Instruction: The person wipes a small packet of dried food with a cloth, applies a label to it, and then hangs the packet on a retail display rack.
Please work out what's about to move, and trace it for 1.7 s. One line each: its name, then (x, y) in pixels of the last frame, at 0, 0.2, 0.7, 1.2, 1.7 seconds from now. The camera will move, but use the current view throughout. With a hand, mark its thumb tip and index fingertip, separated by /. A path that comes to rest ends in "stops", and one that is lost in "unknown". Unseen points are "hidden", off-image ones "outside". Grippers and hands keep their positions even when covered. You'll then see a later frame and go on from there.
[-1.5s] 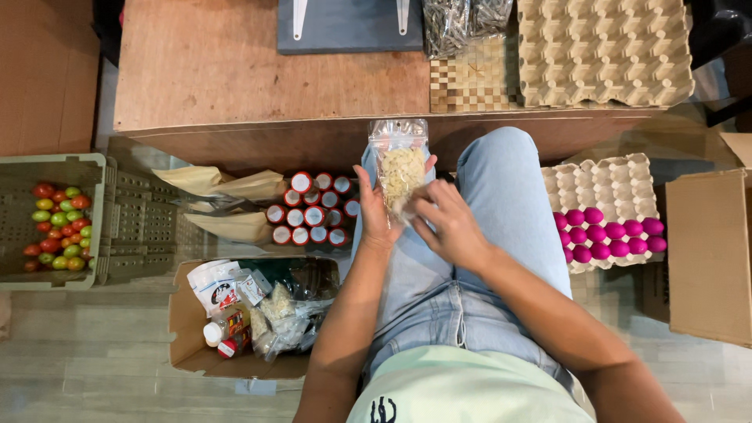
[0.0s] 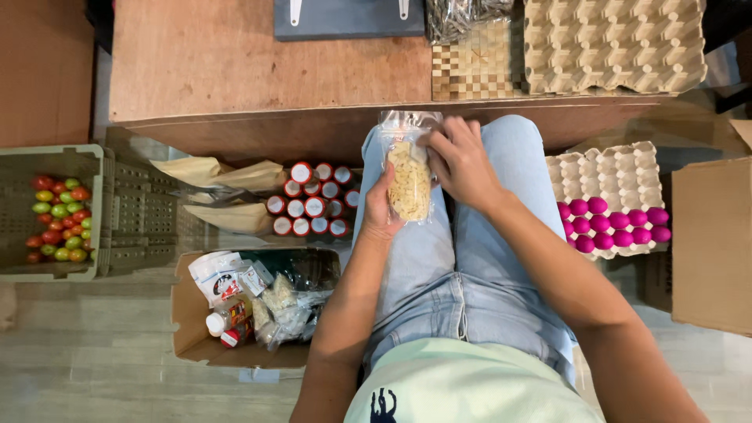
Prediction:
small whitish wiping cloth: (428, 153) (427, 181) (428, 164) (420, 123) (407, 156)
left hand: (390, 160)/(414, 144) (391, 159)/(417, 140) (370, 158)/(411, 141) (367, 154)/(413, 137) (372, 157)/(419, 142)
right hand: (430, 145)/(429, 149) (429, 188)/(424, 179) (430, 167)/(427, 160) (422, 114)/(417, 112) (412, 149)/(404, 144)

